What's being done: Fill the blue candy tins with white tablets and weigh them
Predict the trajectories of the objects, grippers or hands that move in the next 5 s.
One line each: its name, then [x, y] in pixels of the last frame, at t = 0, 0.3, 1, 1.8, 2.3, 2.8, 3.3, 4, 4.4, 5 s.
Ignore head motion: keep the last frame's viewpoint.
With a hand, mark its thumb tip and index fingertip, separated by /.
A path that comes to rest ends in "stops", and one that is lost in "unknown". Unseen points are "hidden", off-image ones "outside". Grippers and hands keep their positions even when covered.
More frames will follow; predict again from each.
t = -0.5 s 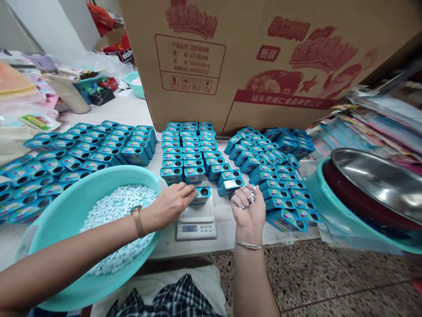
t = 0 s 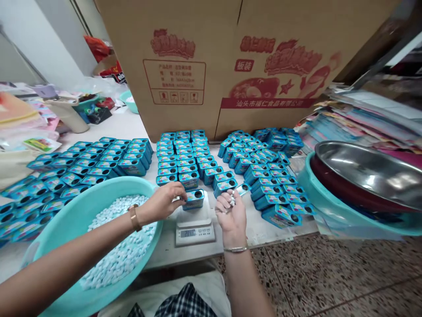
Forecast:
blue candy tin: [193, 199] [193, 199] [193, 199] [210, 206] [211, 206] [197, 195] [191, 199] [191, 199] [192, 198] [233, 203]
handful of white tablets: [231, 199] [221, 208] [235, 212] [220, 211] [221, 210] [228, 211] [238, 211] [243, 209] [242, 212] [277, 223]
left hand: [187, 201]/[187, 203] [193, 197]/[190, 198] [187, 208]/[186, 182] [204, 207]/[213, 202] [206, 209]/[214, 202] [197, 201]/[194, 188] [180, 203]/[175, 182] [184, 205]/[183, 186] [189, 205]/[192, 185] [240, 219]/[255, 208]
right hand: [234, 189]/[233, 195] [225, 194]/[225, 197] [240, 202]/[240, 204] [225, 200]/[226, 199] [225, 199]/[224, 199] [234, 202]/[233, 202] [244, 203]/[243, 202] [250, 201]/[249, 201] [249, 203]/[248, 203] [286, 216]/[287, 216]

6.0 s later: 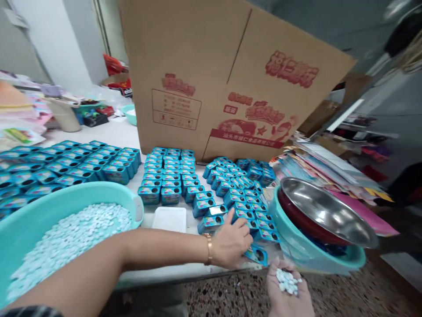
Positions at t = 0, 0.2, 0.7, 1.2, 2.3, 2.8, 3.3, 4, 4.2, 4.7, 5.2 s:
blue candy tin: [255, 255] [205, 237] [163, 217] [162, 209] [162, 209] [168, 209] [173, 210] stops
handful of white tablets: [287, 281] [281, 278] [218, 236] [200, 220] [196, 202] [191, 199] [192, 197] [227, 219] [226, 222] [206, 221] [216, 231]
left hand: [251, 259]/[248, 246] [203, 246]/[203, 228] [164, 232]/[163, 188] [135, 219]/[138, 191] [165, 222]/[170, 197] [168, 222]/[173, 198] [174, 222]/[178, 203] [160, 209]/[168, 199] [168, 209]/[173, 209] [181, 202]/[181, 206] [164, 218]/[167, 194]
right hand: [293, 278]/[302, 281] [288, 273]/[294, 272] [224, 223]/[224, 226] [206, 207]/[203, 211] [203, 190]/[200, 194] [199, 185]/[195, 191] [199, 186]/[195, 191] [230, 208]/[232, 213] [229, 211]/[230, 215] [214, 211]/[213, 211] [225, 221]/[223, 222]

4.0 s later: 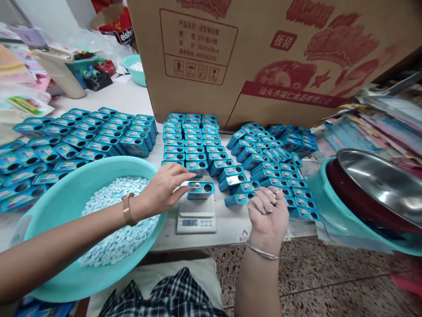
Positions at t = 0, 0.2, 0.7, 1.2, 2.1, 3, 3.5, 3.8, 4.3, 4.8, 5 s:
blue candy tin: [200, 190] [200, 190] [200, 190] [200, 190] [223, 189] [210, 188] [204, 191] [204, 191] [204, 191] [227, 210] [254, 223]
handful of white tablets: [270, 201] [267, 203] [243, 200] [252, 210] [230, 206] [237, 205] [255, 207] [253, 206] [251, 206] [278, 216] [293, 225]
left hand: [191, 188]/[198, 177] [199, 188]/[203, 186] [217, 183]/[216, 186] [196, 197]/[196, 171] [212, 194]/[224, 187] [210, 193]/[209, 180] [192, 190]/[187, 159] [179, 189]/[176, 165] [196, 197]/[197, 175] [222, 220]/[231, 205] [249, 227]/[262, 216]
right hand: [276, 189]/[279, 195] [270, 191]/[275, 196] [250, 189]/[251, 190] [263, 200]/[262, 202] [237, 194]/[237, 196] [245, 193]/[244, 197] [264, 198]/[264, 201] [263, 197]/[263, 199] [260, 196]/[259, 199] [287, 208]/[289, 210] [305, 216]/[307, 218]

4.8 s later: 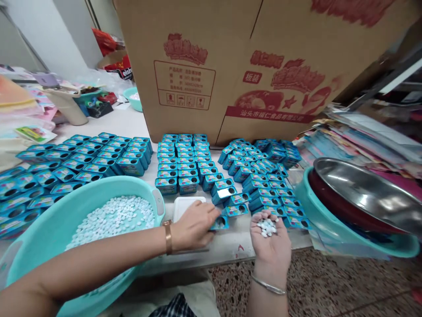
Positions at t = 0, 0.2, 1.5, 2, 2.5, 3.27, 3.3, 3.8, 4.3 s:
blue candy tin: [218, 223] [245, 235] hidden hidden hidden hidden hidden hidden hidden
turquoise basin of white tablets: [82, 242] [82, 242] [84, 270] [26, 316] outside outside outside outside outside
handful of white tablets: [267, 227] [282, 234] hidden hidden [180, 221] [137, 223] [138, 222] [142, 221] [130, 214]
left hand: [213, 234]/[221, 218] [240, 239]/[252, 228] outside/[14, 256] outside outside unknown
right hand: [274, 218]/[276, 220] [291, 225]/[293, 227] unknown

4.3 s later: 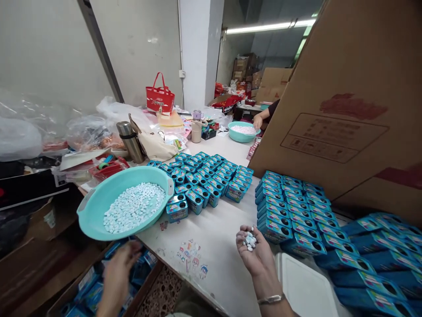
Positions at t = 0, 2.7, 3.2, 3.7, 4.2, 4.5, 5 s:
handful of white tablets: [250, 240] [301, 271] outside outside outside outside outside
blue candy tin: [275, 221] [275, 221] [275, 221] [275, 221] [256, 208] [264, 231] [285, 245]
blue candy tin: [274, 232] [274, 232] [274, 232] [274, 232] [255, 219] [265, 245] [289, 263]
bunch of blue candy tins: [191, 198] [218, 210] stops
left hand: [129, 235]/[137, 234] [221, 179]/[222, 179] [168, 209]/[154, 198] [201, 218]/[191, 199] [256, 228]/[264, 210] [268, 253]/[271, 233] [293, 270]/[295, 249]
right hand: [249, 227]/[250, 228] [300, 250]/[300, 255] [363, 295]/[368, 300] outside outside outside outside

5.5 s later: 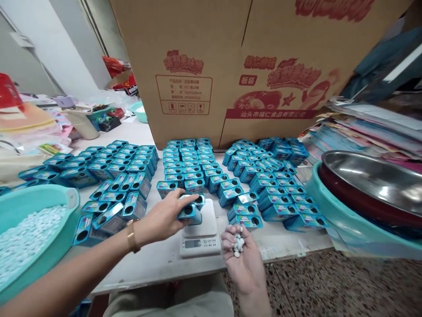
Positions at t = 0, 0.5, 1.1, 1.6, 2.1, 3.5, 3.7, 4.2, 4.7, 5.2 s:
handful of white tablets: [238, 244] [240, 234] [238, 216] [230, 205] [222, 191] [228, 184] [219, 186] [213, 185] [224, 182] [234, 186]
blue candy tin: [188, 214] [165, 225] [143, 234] [134, 227] stops
left hand: [188, 220]/[198, 197] [162, 232]/[175, 208] [146, 239]/[150, 217] [174, 221]/[170, 194] [201, 210]/[200, 194] [151, 224]/[147, 206] [160, 226]/[158, 208] [196, 213]/[209, 200] [188, 202]/[193, 189] [178, 203]/[179, 188]
right hand: [239, 225]/[240, 231] [241, 218]/[242, 224] [239, 203]/[241, 208] [232, 191]/[232, 196] [227, 177]/[223, 183] [232, 171]/[227, 179] [224, 171]/[219, 179] [218, 172]/[212, 180] [229, 169]/[224, 176] [240, 173]/[234, 181]

